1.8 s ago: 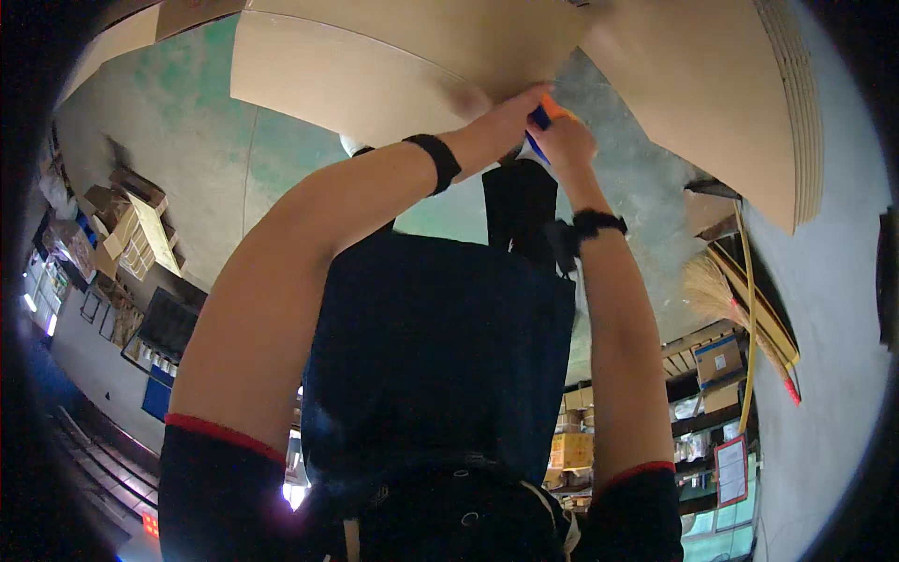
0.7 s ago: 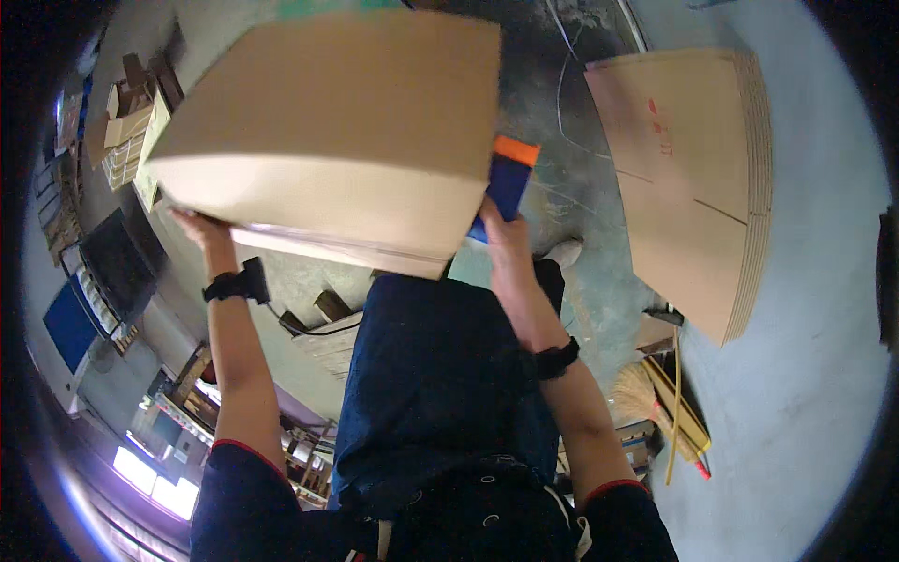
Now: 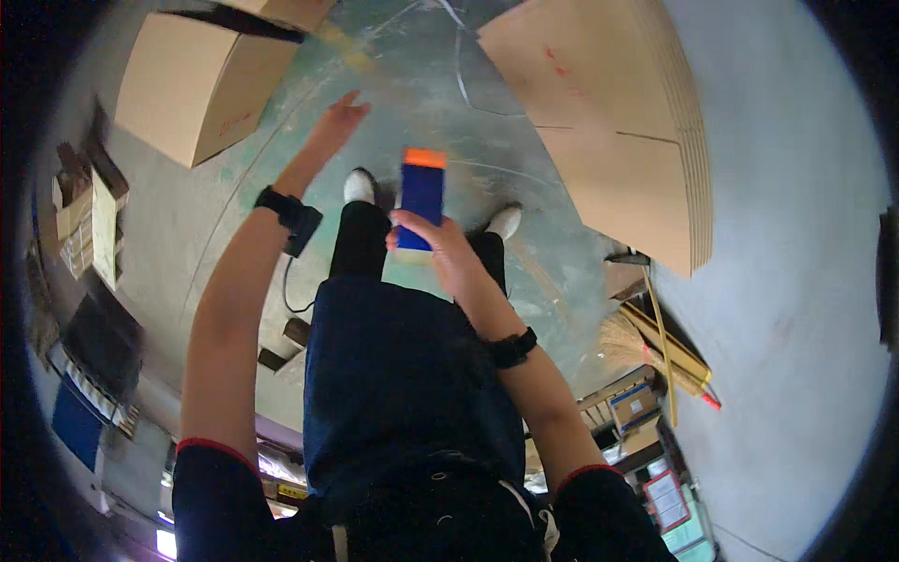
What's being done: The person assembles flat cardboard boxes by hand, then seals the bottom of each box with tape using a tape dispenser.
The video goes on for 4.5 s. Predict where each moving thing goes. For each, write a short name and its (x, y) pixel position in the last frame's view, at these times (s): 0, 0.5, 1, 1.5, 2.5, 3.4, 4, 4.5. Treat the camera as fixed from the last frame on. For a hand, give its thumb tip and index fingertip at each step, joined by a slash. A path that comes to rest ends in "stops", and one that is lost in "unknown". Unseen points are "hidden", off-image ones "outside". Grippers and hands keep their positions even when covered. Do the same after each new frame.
blue and orange tape dispenser: (421, 197) (643, 257) (707, 224) (617, 262) (565, 223) (547, 90) (528, 107) (508, 155)
brown cardboard box: (597, 126) (626, 166) (629, 185) (517, 200) (468, 170) (472, 133) (467, 142) (465, 136)
left hand: (366, 113)/(361, 94) (661, 162)/(683, 156) (636, 189)/(643, 172) (442, 88)/(428, 68) (448, 139)/(447, 91) (419, 143)/(432, 89) (453, 120)/(436, 66) (459, 105)/(445, 62)
right hand: (402, 214)/(398, 223) (629, 259)/(622, 260) (679, 232)/(693, 235) (590, 286)/(611, 273) (540, 236)/(562, 216) (524, 126)/(544, 91) (499, 135)/(517, 120) (511, 160)/(512, 159)

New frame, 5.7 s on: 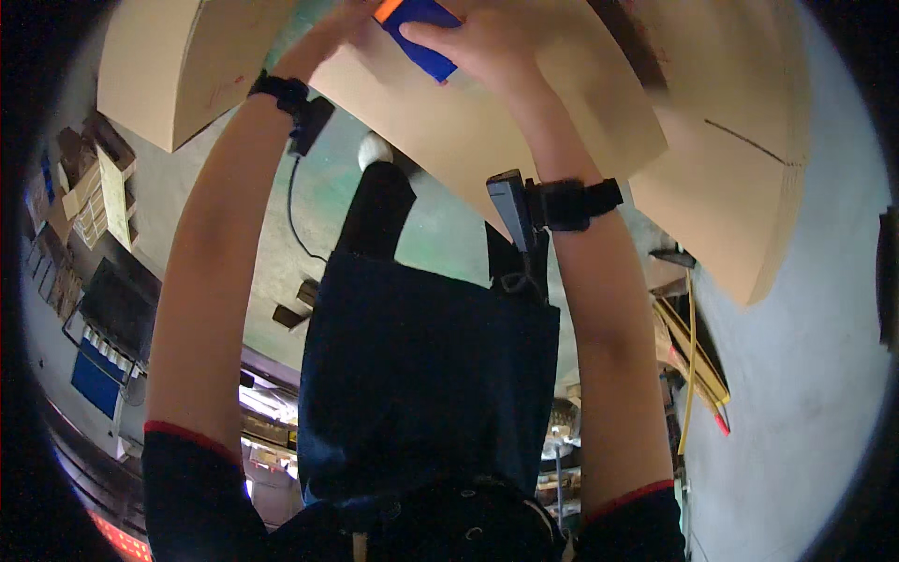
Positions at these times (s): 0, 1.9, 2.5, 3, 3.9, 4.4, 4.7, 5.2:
blue and orange tape dispenser: (421, 34) (571, 301) (149, 308) (605, 288) (752, 247) (688, 291) (685, 303) (629, 276)
brown cardboard box: (492, 112) (381, 178) (56, 174) (100, 108) stops
brown cardboard box: (723, 148) (723, 148) (723, 148) (723, 148) (680, 167) (532, 171) (529, 159) (506, 146)
left hand: outside (161, 179)/(179, 159) (56, 237)/(69, 194) (516, 123)/(525, 100) (702, 176)/(725, 149) (357, 12)/outside (403, 55)/outside (503, 141)/(509, 74)
right hand: (409, 35)/(445, 32) (575, 272)/(566, 255) (161, 361)/(179, 337) (575, 319)/(567, 307) (715, 259)/(742, 258) (647, 291)/(652, 288) (648, 303)/(655, 302) (601, 289)/(631, 268)

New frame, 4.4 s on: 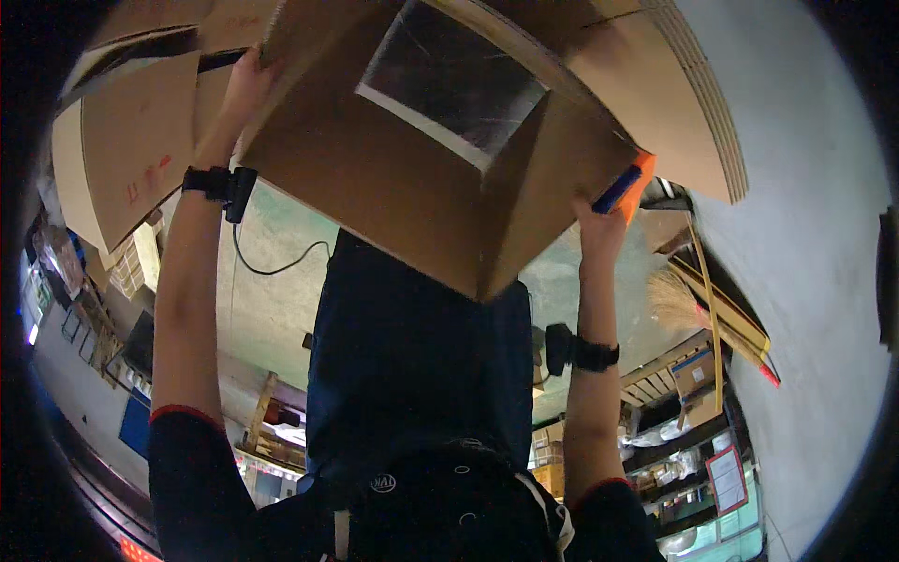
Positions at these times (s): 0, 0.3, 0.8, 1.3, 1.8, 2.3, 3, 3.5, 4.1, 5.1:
blue and orange tape dispenser: (625, 188) (630, 204) (535, 183) (453, 89) outside (471, 60) (473, 127) (376, 66) (464, 152) (528, 187)
brown cardboard box: (442, 133) (445, 128) (436, 128) (441, 124) (445, 100) (426, 105) (423, 105) (443, 111) (403, 116) (426, 117)
left hand: (276, 63)/(271, 39) (305, 79)/(292, 33) (414, 119)/(393, 67) (350, 184)/(351, 149) (393, 105)/(335, 70) (410, 115)/(393, 61) (427, 91)/(447, 99) (327, 38)/(331, 41) (296, 82)/(289, 59) (510, 176)/(530, 168)
right hand: (572, 198)/(587, 200) (584, 214)/(600, 215) (515, 205)/(531, 174) (436, 120)/(458, 98) outside (450, 93)/(465, 82) (472, 135)/(481, 131) (361, 69)/(380, 59) (461, 161)/(479, 155) (513, 180)/(534, 191)

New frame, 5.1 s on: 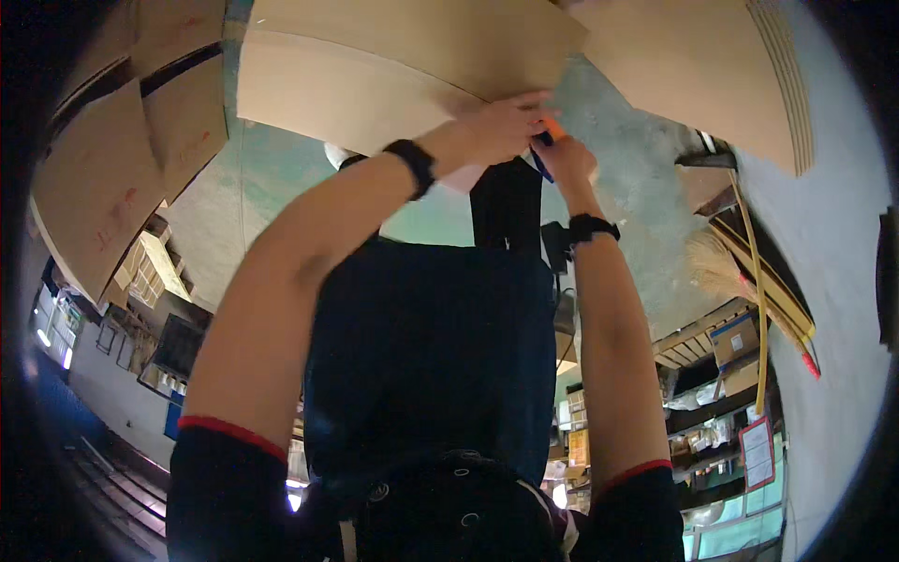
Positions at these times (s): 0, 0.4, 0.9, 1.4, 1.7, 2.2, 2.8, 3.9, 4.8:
blue and orange tape dispenser: (545, 143) (572, 115) (344, 101) hidden (201, 274) (688, 208) (786, 71) (644, 210) (396, 19)
brown cardboard box: (400, 73) (407, 52) hidden hidden hidden hidden hidden hidden hidden
brown cardboard box: (681, 70) (681, 70) (681, 70) (681, 70) (681, 70) outside (599, 11) (421, 75) (427, 48)
left hand: (517, 134)/(543, 120) outside unknown
right hand: (525, 136)/(554, 147) (558, 110)/(555, 99) (482, 190)/(447, 168) unknown

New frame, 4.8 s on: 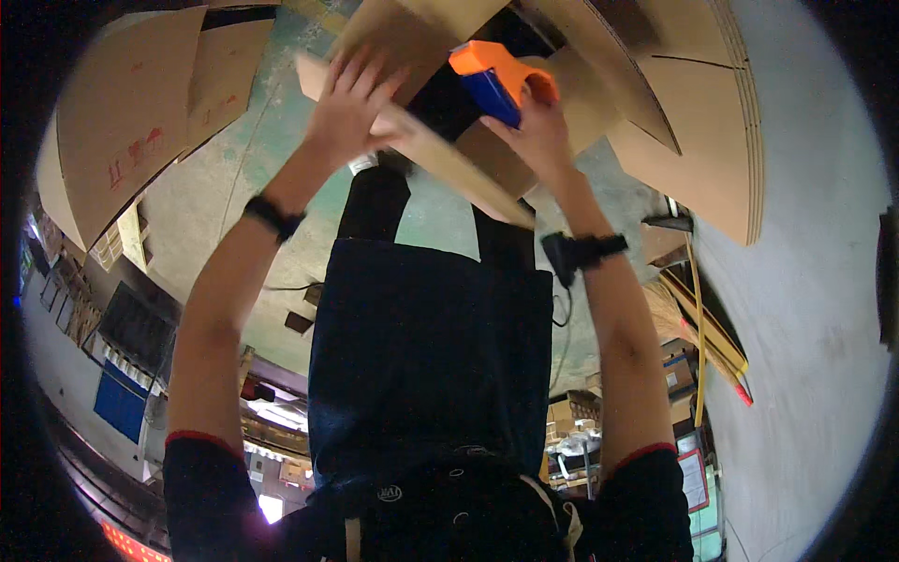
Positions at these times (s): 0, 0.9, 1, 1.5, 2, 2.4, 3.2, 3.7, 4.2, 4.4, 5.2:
blue and orange tape dispenser: (500, 81) (522, 87) (510, 117) (522, 132) (370, 47) (396, 45) (572, 210) (543, 185) (581, 203) (554, 213) (172, 367)
brown cardboard box: (485, 98) (452, 104) (452, 105) (446, 91) (437, 94) (462, 91) (462, 114) (445, 104) (483, 109) (399, 104) hidden
left hand: (399, 136)/(400, 68) (458, 102)/(450, 44) (460, 99)/(452, 43) (471, 81)/(497, 103) (328, 13)/(323, 1) (352, 22)/(349, 5) (539, 193)/(569, 151) (535, 155)/(549, 144) (362, 7)/(337, 7) (153, 200)/(142, 163) unknown
right hand: (484, 121)/(515, 88) (514, 99)/(519, 105) (520, 118)/(520, 125) (527, 140)/(529, 135) (378, 55)/(403, 36) (384, 49)/(406, 26) (571, 221)/(581, 226) (532, 175)/(550, 186) (563, 205)/(573, 180) (581, 215)/(562, 208) (170, 387)/(196, 379)

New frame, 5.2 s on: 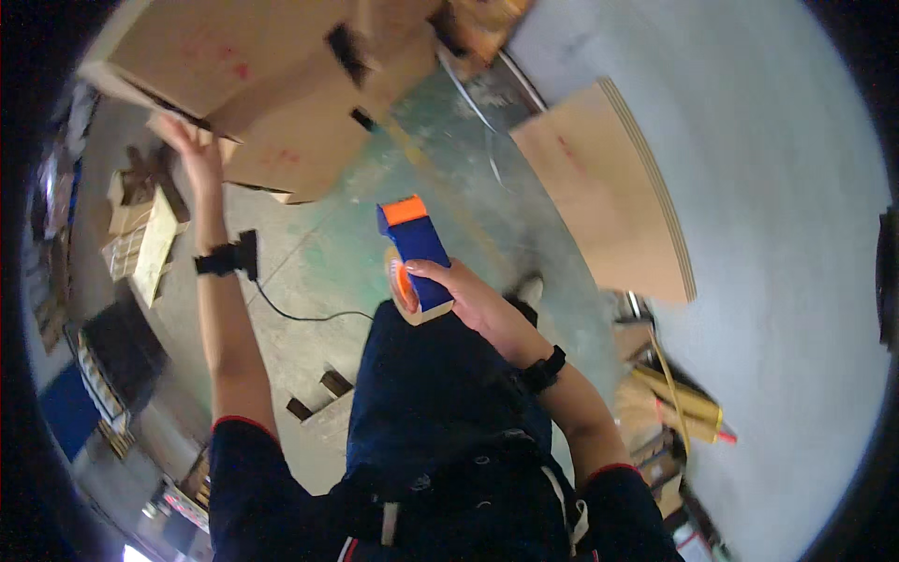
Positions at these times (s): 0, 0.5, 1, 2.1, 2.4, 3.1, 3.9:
blue and orange tape dispenser: (414, 257) (611, 312) (653, 313) (621, 298) (619, 313) (541, 217) (558, 221)
brown cardboard box: (225, 56) (415, 118) (415, 118) (415, 118) (415, 118) (415, 118) hidden
brown cardboard box: (604, 197) (604, 197) (601, 229) (507, 253) (498, 261) (498, 252) (503, 242)
left hand: (217, 125)/(167, 119) (602, 224)/(617, 210) (652, 232)/(661, 219) (464, 198)/(478, 167) (501, 239)/(505, 197) (468, 276)/(475, 241) (510, 232)/(504, 189)
right hand: (413, 263)/(409, 279) (599, 328)/(595, 326) (639, 328)/(641, 327) (595, 296)/(598, 297) (598, 321)/(611, 310) (527, 238)/(544, 224) (541, 237)/(556, 224)

